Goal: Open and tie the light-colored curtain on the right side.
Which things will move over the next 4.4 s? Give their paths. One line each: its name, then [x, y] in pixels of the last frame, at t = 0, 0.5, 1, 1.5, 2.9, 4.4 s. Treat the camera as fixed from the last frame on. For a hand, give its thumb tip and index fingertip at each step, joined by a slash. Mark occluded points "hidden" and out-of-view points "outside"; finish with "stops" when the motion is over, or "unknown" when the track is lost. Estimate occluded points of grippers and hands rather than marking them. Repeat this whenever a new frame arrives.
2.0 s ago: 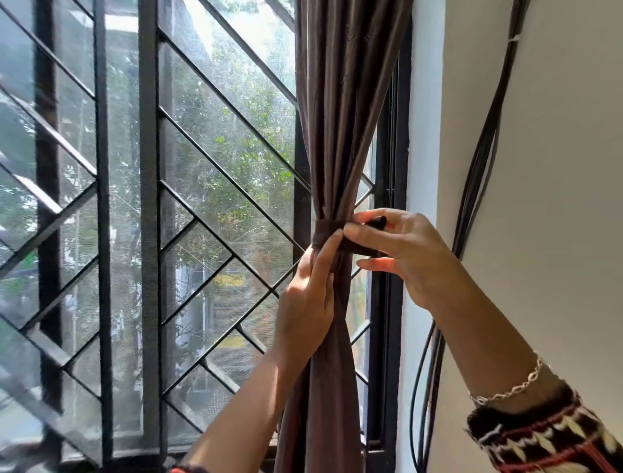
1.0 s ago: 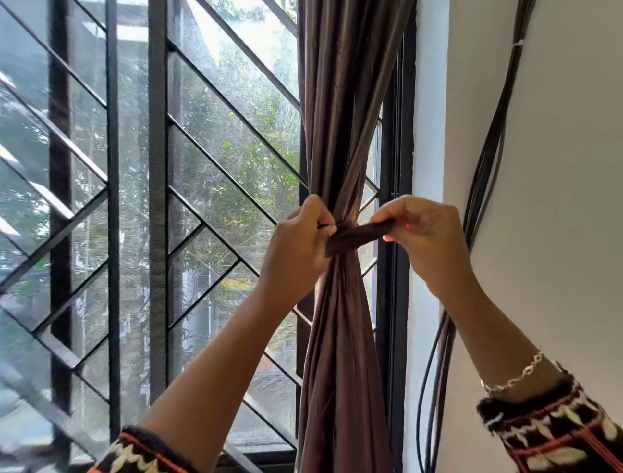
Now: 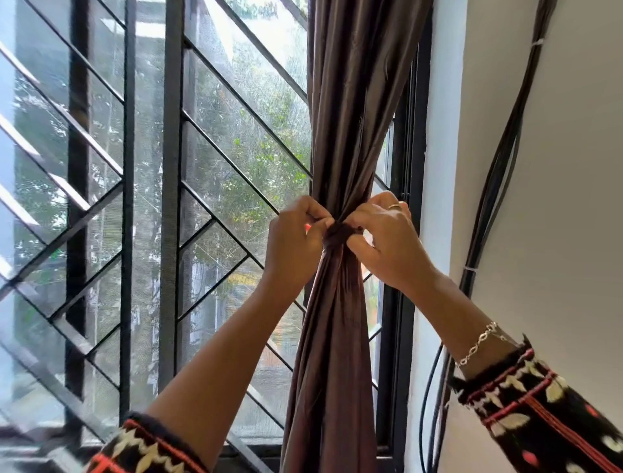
dark brown curtain: [349, 180] [359, 174] [359, 174] [359, 174] [385, 75] [359, 139]
brown fabric curtain tie: [339, 235] [351, 237] [352, 237] [360, 236] hidden [348, 239]
left hand: [326, 219]/[329, 219] [327, 222]/[331, 220] [334, 227]/[337, 227] [323, 218]/[326, 219] outside [345, 148]/[336, 122]
right hand: [352, 230]/[349, 236] [386, 250]/[378, 240] [357, 246]/[359, 246] [387, 260]/[390, 261] outside [373, 71]/[374, 13]

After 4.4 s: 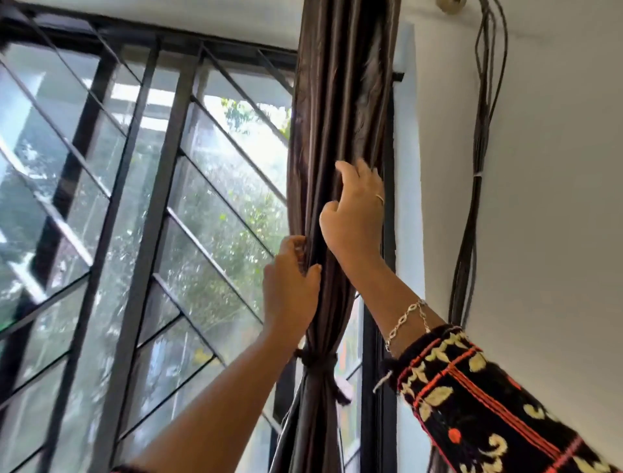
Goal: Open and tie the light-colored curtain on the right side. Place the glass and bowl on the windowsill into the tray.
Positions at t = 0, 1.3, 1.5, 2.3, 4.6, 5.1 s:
dark brown curtain: [326, 273] outside outside outside hidden hidden
right hand: [341, 202]/[341, 159] outside outside outside outside unknown

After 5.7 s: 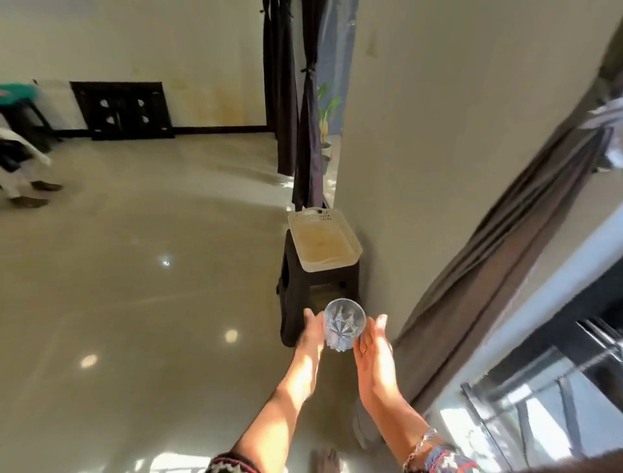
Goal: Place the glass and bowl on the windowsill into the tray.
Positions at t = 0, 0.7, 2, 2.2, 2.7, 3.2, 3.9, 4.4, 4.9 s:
clear cut-glass tumbler: [344, 323] [322, 226] [315, 240] [315, 239] [315, 239] [315, 239] hidden hidden hidden
left hand: [309, 307]/[333, 307] [298, 213]/[316, 219] [311, 224]/[317, 233] [313, 225]/[311, 229] [319, 241]/[321, 231] [326, 282]/[334, 266] [375, 383]/[401, 367] [454, 465]/[486, 447] outside
right hand: [377, 310]/[356, 304] [340, 215]/[336, 218] [317, 237]/[319, 240] [317, 235]/[324, 239] [327, 248]/[345, 246] [333, 301]/[359, 299] [378, 427]/[419, 452] outside outside

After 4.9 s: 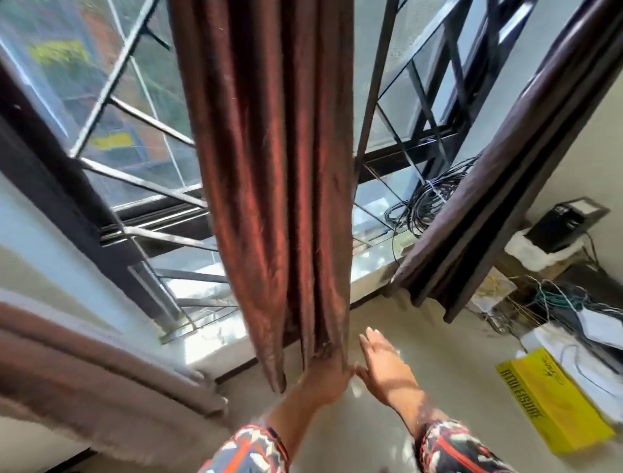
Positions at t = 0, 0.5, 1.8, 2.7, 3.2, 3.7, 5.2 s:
small pale lilac bowl: hidden hidden [294, 279] [295, 297] [337, 293] [370, 304] outside
left hand: [357, 362]/[341, 342] [427, 311]/[390, 304] [311, 277]/[297, 285] [273, 304]/[276, 306] [317, 304]/[317, 306] [341, 326]/[335, 332] outside
right hand: [352, 358]/[360, 324] [421, 318]/[423, 293] [328, 264]/[322, 276] [307, 278]/[298, 288] [352, 269]/[337, 284] [379, 275]/[360, 293] outside

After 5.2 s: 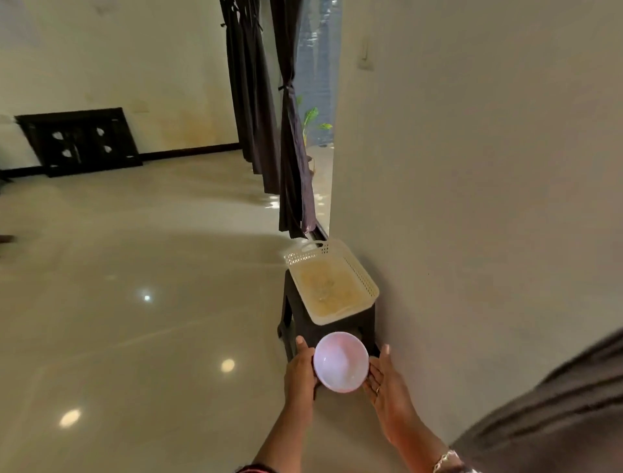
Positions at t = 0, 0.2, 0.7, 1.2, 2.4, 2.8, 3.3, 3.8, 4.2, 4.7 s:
small pale lilac bowl: [341, 362] [345, 322] [343, 288] [338, 254] [311, 258] [318, 258] stops
left hand: [301, 338]/[325, 355] [312, 302]/[326, 313] [317, 272]/[332, 282] [317, 237]/[329, 250] [296, 249]/[303, 258] [302, 249]/[311, 258] [306, 251]/[314, 263] [317, 258]/[309, 259] [327, 278]/[316, 272] [345, 313]/[331, 299]
right hand: [380, 346]/[361, 355] [376, 307]/[358, 316] [368, 274]/[364, 281] [358, 247]/[355, 258] [321, 244]/[318, 259] [328, 246]/[324, 257] [332, 246]/[329, 259] [332, 256]/[340, 256] [344, 278]/[355, 271] [362, 310]/[378, 299]

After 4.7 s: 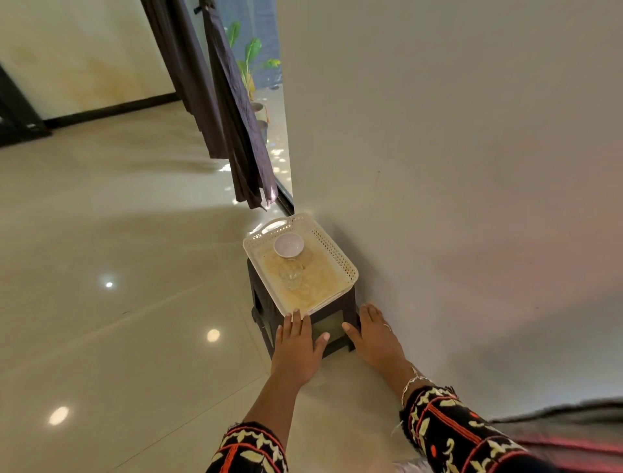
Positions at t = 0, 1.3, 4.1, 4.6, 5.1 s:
left hand: [324, 332]/[305, 310] outside [520, 460]/[530, 461] unknown
right hand: [345, 323]/[362, 301] outside outside unknown

